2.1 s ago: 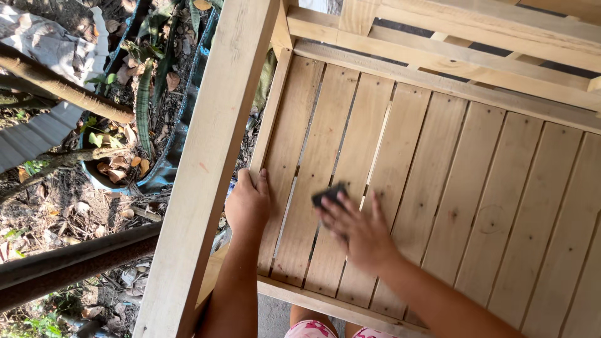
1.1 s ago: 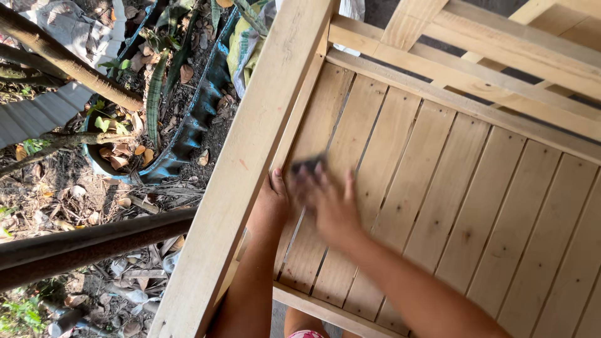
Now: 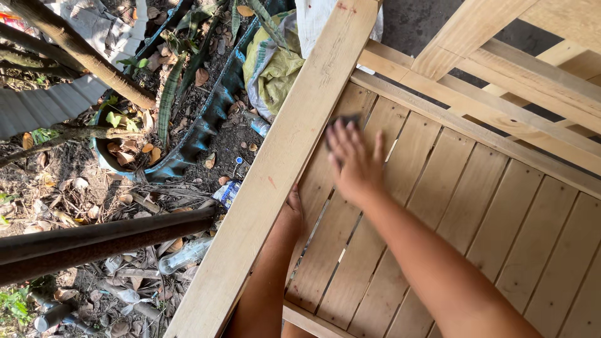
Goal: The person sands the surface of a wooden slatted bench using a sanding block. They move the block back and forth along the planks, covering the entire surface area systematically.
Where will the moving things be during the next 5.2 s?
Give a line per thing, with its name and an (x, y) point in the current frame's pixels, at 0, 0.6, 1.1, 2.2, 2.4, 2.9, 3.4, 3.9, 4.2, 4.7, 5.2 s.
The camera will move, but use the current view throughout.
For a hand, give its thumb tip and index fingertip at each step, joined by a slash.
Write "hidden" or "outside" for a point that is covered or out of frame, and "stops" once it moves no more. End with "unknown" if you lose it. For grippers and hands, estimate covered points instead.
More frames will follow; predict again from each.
black sandpaper pad: (344, 129) (369, 217) (313, 179) (298, 194) (333, 120) (311, 154) (287, 225) (294, 199) (305, 181) (281, 225) (297, 194)
left hand: (294, 189)/(271, 177) (366, 211)/(367, 191) (332, 200)/(324, 168) (317, 208)/(313, 181) (347, 141)/(342, 115) (330, 174)/(328, 146) (312, 240)/(305, 210) (323, 223)/(306, 191) (337, 205)/(318, 176) (312, 242)/(289, 213) (318, 218)/(299, 190)
right hand: (331, 158)/(329, 130) (382, 199)/(374, 199) (437, 180)/(474, 163) (424, 178)/(449, 156) (392, 181)/(421, 158) (390, 182)/(421, 157) (390, 179)/(421, 155) (393, 178)/(424, 153) (395, 176)/(427, 150) (397, 172)/(430, 146) (398, 173)/(431, 147)

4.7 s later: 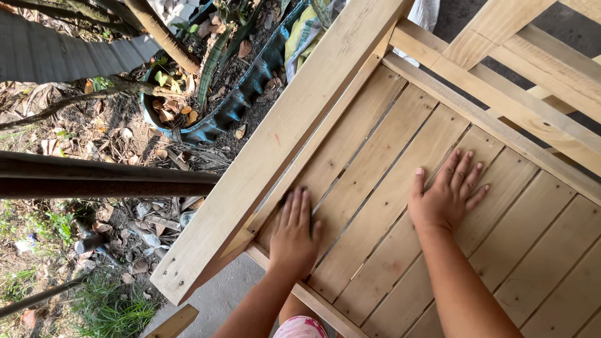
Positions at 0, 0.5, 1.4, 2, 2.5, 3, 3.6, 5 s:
black sandpaper pad: (294, 199) (315, 172) (327, 189) (356, 176) (382, 141) (393, 113) (380, 126) (389, 187)
left hand: (321, 221)/(304, 190) (331, 199)/(318, 169) (343, 210)/(345, 185) (365, 198)/(373, 175) (387, 169)/(395, 147) (395, 141)/(402, 118) (388, 151)/(394, 129) (395, 215)/(405, 191)
right hand: (421, 169)/(462, 148) (422, 170)/(463, 149) (415, 173)/(456, 153) (409, 173)/(448, 154) (408, 174)/(446, 154) (407, 175)/(445, 156) (408, 173)/(446, 155) (427, 194)/(444, 169)

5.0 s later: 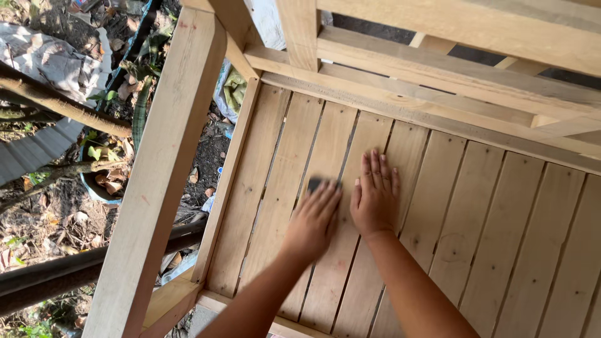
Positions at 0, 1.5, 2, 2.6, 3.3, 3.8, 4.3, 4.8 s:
black sandpaper pad: (323, 187) (352, 154) (335, 251) (364, 151) (334, 187) (341, 169) (361, 159) (350, 162)
left hand: (337, 211)/(338, 186) (366, 184)/(366, 157) (336, 266)/(341, 249) (250, 223)/(240, 203) (253, 234)/(243, 210) (252, 235)/(241, 211) (250, 235)/(239, 212) (241, 262)/(238, 245)
right hand: (360, 181)/(366, 153) (376, 188)/(386, 159) (363, 191)/(383, 153) (355, 176)/(357, 146) (333, 228)/(316, 209) (340, 207)/(326, 191) (357, 195)/(346, 178) (349, 200)/(337, 180)

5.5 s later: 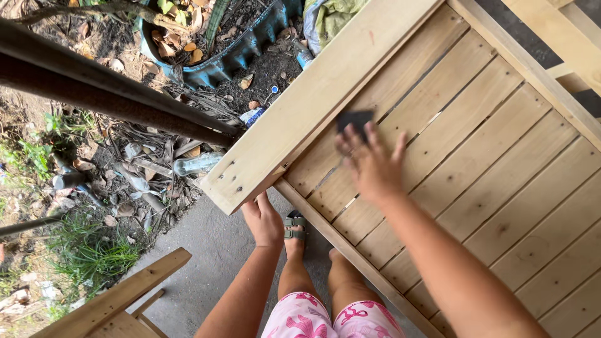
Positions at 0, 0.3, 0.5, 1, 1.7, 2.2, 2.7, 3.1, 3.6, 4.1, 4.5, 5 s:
black sandpaper pad: (356, 126) (330, 192) (307, 171) (398, 206) (436, 157) (402, 53) (442, 92) (455, 118) (413, 57) (410, 53) (427, 73) (424, 78)
left hand: (261, 191)/(261, 182) (265, 189)/(267, 180) (284, 198)/(278, 192) (390, 217)/(394, 200) (431, 169)/(474, 125) (404, 72)/(426, 48) (430, 108)/(455, 103) (439, 127)/(461, 121) (416, 85)/(431, 68) (404, 74)/(418, 44) (421, 75)/(425, 50) (429, 85)/(436, 56)
right hand: (348, 162)/(337, 138) (342, 223)/(318, 204) (321, 196)/(297, 183) (400, 206)/(402, 200) (443, 161)/(431, 159) (496, 174)/(522, 167) (494, 173)/(520, 166) (495, 174)/(521, 167) stops

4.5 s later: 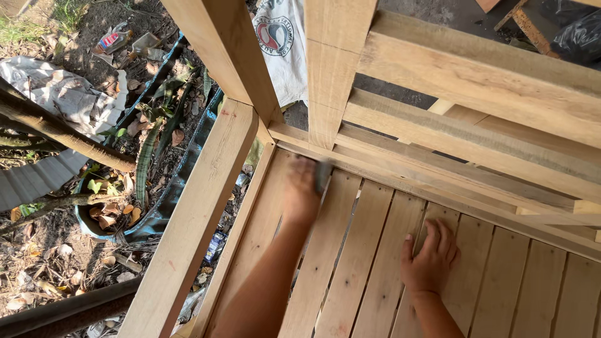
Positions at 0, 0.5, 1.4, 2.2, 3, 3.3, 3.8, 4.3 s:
black sandpaper pad: (315, 174) (313, 180) (412, 216) (313, 179) (306, 169) (372, 204) (415, 224) (389, 211)
left hand: (310, 178)/(304, 158) (319, 184)/(313, 160) (398, 224)/(406, 199) (319, 185)/(318, 168) (319, 176)/(314, 157) (366, 208)/(378, 195) (402, 233)/(409, 206) (382, 221)/(383, 196)
right hand: (410, 236)/(428, 222) (409, 236)/(427, 221) (426, 240)/(447, 225) (429, 245)/(446, 226) (419, 247)/(444, 224) (421, 250)/(453, 226) (417, 249)/(450, 224) (414, 249)/(444, 220)

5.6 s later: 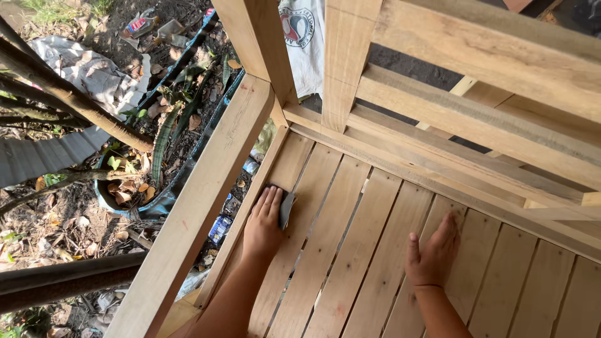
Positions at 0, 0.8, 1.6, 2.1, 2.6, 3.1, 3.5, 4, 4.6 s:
black sandpaper pad: (279, 205) (308, 148) (327, 167) (404, 211) (425, 217) (413, 223) (300, 163) (289, 174) (287, 175)
left hand: (280, 213)/(280, 185) (309, 161)/(303, 139) (337, 181)/(336, 159) (381, 219)/(385, 208) (417, 234)/(426, 206) (398, 223)/(402, 197) (306, 172)/(301, 145) (297, 188)/(294, 159) (289, 187)/(290, 160)
right hand: (412, 231)/(449, 212) (417, 231)/(443, 215) (425, 239)/(458, 219) (426, 241)/(462, 221) (428, 244)/(462, 223) (426, 242)/(462, 221) (425, 244)/(461, 220) (424, 242)/(458, 217) (426, 239)/(453, 213)

